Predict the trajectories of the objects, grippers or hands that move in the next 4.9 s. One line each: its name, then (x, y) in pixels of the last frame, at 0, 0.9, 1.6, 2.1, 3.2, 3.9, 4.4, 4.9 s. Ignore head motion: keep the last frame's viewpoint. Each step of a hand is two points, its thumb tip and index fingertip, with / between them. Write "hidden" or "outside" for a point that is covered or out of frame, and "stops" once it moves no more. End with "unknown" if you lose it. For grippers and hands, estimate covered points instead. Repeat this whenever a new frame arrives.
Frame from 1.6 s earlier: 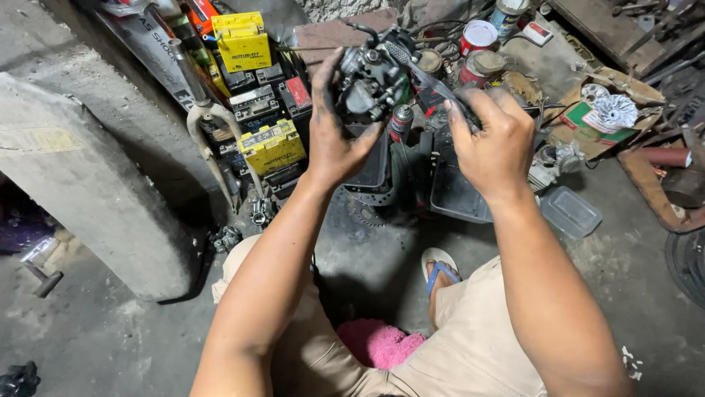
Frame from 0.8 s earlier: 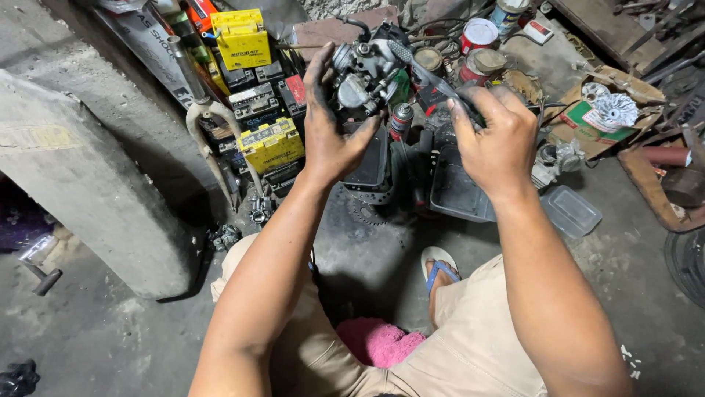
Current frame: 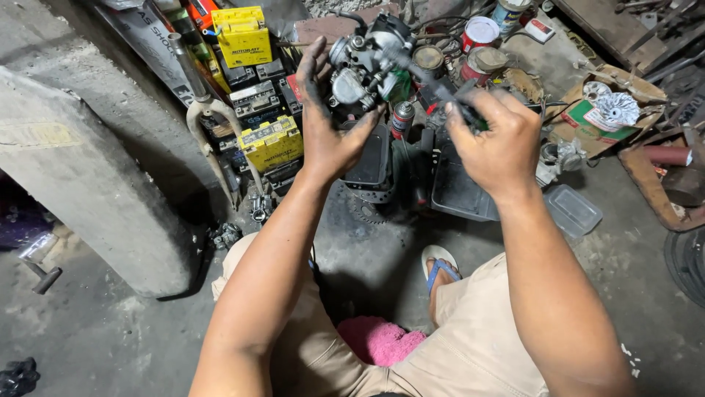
grimy green-handled toothbrush: (433, 84) (424, 89) (426, 96) (432, 102) (428, 100) (421, 110) (421, 102) (420, 97)
left hand: (383, 108)/(318, 49) (378, 107)/(318, 47) (385, 109)/(318, 47) (380, 105)/(318, 44) (388, 109)/(324, 49) (389, 102)/(323, 47) (385, 105)/(319, 53) (382, 106)/(331, 55)
right hand: (454, 103)/(459, 100) (445, 111)/(447, 105) (440, 113)/(444, 106) (444, 116)/(449, 107) (435, 115)/(440, 112) (426, 121)/(436, 124) (427, 117)/(434, 114) (430, 113)/(435, 103)

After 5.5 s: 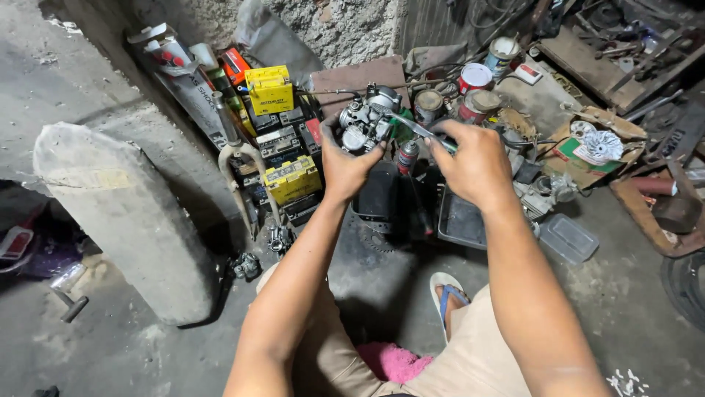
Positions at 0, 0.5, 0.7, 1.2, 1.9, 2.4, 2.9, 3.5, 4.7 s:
silver metal carburetor: (367, 119) (363, 115) (365, 115) (376, 131) (375, 136) (377, 135) (375, 143) (375, 142) (373, 136)
grimy green-handled toothbrush: (422, 130) (422, 140) (423, 145) (413, 144) (415, 156) (418, 151) (413, 156) (408, 152) (411, 149)
left hand: (382, 147)/(338, 116) (379, 145)/(333, 109) (378, 145)/(333, 108) (385, 144)/(352, 136) (384, 148)/(356, 138) (378, 137)/(356, 130) (371, 142)/(358, 147) (374, 140)/(365, 143) (367, 132)/(358, 136)
right hand: (436, 141)/(433, 132) (437, 153)/(437, 142) (436, 157)/(437, 147) (428, 160)/(425, 150) (430, 168)/(429, 163) (435, 164)/(436, 158) (429, 159)/(434, 158) (428, 158)/(435, 164) (429, 158)/(438, 167)

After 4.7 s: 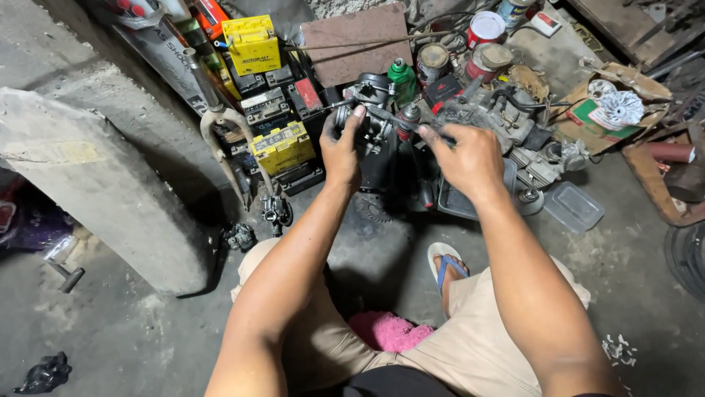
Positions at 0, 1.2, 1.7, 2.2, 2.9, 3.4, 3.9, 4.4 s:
left hand: (360, 107)/(351, 111) (357, 110)/(348, 115) (356, 108)/(348, 115) (354, 106)/(348, 114) (345, 99)/(346, 110) (343, 99)/(346, 113) (336, 97)/(341, 102) (337, 99)/(343, 101)
right hand: (428, 136)/(438, 145) (433, 139)/(445, 148) (431, 142)/(441, 150) (433, 139)/(445, 150) (432, 144)/(439, 146) (432, 148)/(437, 146) (418, 148)/(428, 148) (413, 143)/(424, 149)

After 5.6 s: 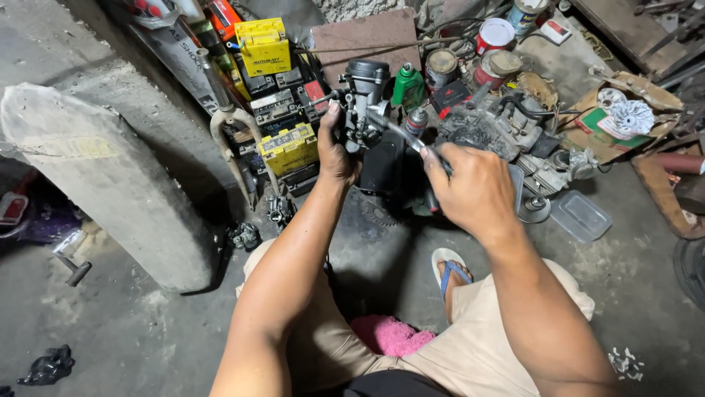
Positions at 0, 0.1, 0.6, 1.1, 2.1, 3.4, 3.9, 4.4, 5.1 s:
silver metal carburetor: (365, 105) (369, 105) (375, 105) (371, 106) (375, 109) (381, 113) (374, 111) stops
left hand: (339, 104)/(357, 100) (345, 105)/(357, 102) (351, 106)/(356, 104) (349, 102)/(352, 103) (359, 103)/(361, 109) (365, 104)/(366, 110) (358, 102)/(361, 108) stops
right hand: (430, 156)/(434, 161) (423, 150)/(426, 155) (422, 155)/(421, 154) (426, 152)/(426, 148) (422, 146)/(423, 163) (425, 145)/(429, 145) (422, 152)/(427, 156) (423, 147)/(430, 164) (423, 148)/(431, 152)

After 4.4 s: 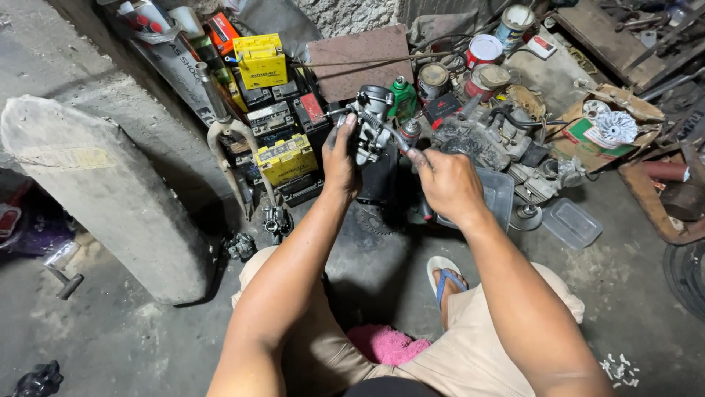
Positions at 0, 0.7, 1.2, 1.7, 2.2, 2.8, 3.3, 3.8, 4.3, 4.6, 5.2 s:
grimy green-handled toothbrush: (400, 140) (399, 141) (400, 144) (405, 138) (426, 127) (421, 134) (424, 133) (419, 134) (417, 135) (424, 136) (429, 139)
left hand: (354, 115)/(356, 121) (352, 115)/(355, 120) (350, 115)/(353, 120) (368, 120)/(359, 122) (388, 134)/(352, 114) (402, 149)/(362, 114) (399, 150)/(363, 110) (402, 151)/(363, 111) (400, 151)/(364, 111) (403, 150)/(366, 110) (395, 145)/(357, 108)
right hand: (414, 156)/(422, 172) (415, 157)/(422, 160) (414, 158)/(423, 159) (418, 155)/(425, 155) (436, 144)/(438, 153) (433, 151)/(442, 152) (436, 149)/(443, 151) (431, 150)/(436, 156) (430, 152)/(434, 154) (436, 152)/(441, 153) (444, 155)/(450, 158)

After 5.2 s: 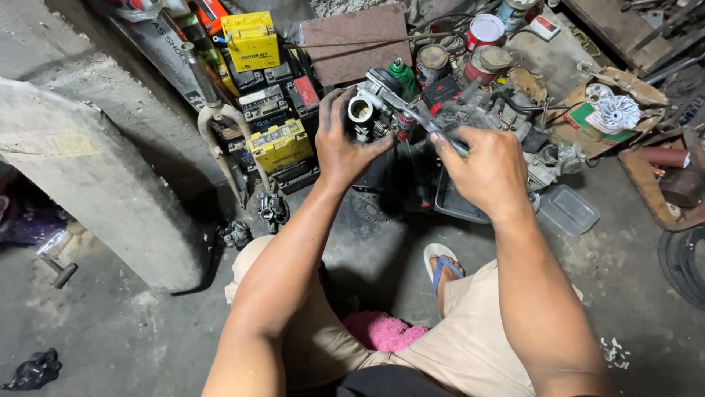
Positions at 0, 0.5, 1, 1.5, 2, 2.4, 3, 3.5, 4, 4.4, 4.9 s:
silver metal carburetor: (372, 105) (367, 104) (366, 102) (373, 106) (383, 112) (373, 107) (376, 106) (385, 113) (388, 113) (398, 122) (385, 110)
left hand: (391, 131)/(352, 91) (389, 128)/(345, 90) (385, 128)/(343, 91) (394, 131)/(353, 91) (399, 139)/(363, 96) (390, 133)/(351, 89) (394, 131)/(357, 91) (398, 146)/(372, 91) (398, 148)/(375, 91) (398, 157)/(390, 99) (397, 143)/(370, 90)
right hand: (443, 141)/(449, 144) (442, 141)/(448, 144) (440, 140)/(445, 143) (434, 135)/(438, 133) (435, 131)/(440, 132) (440, 134)/(442, 134) (435, 137)/(442, 140) (439, 138)/(445, 140) (438, 140)/(449, 143) (438, 136)/(448, 143) (439, 135)/(444, 139)

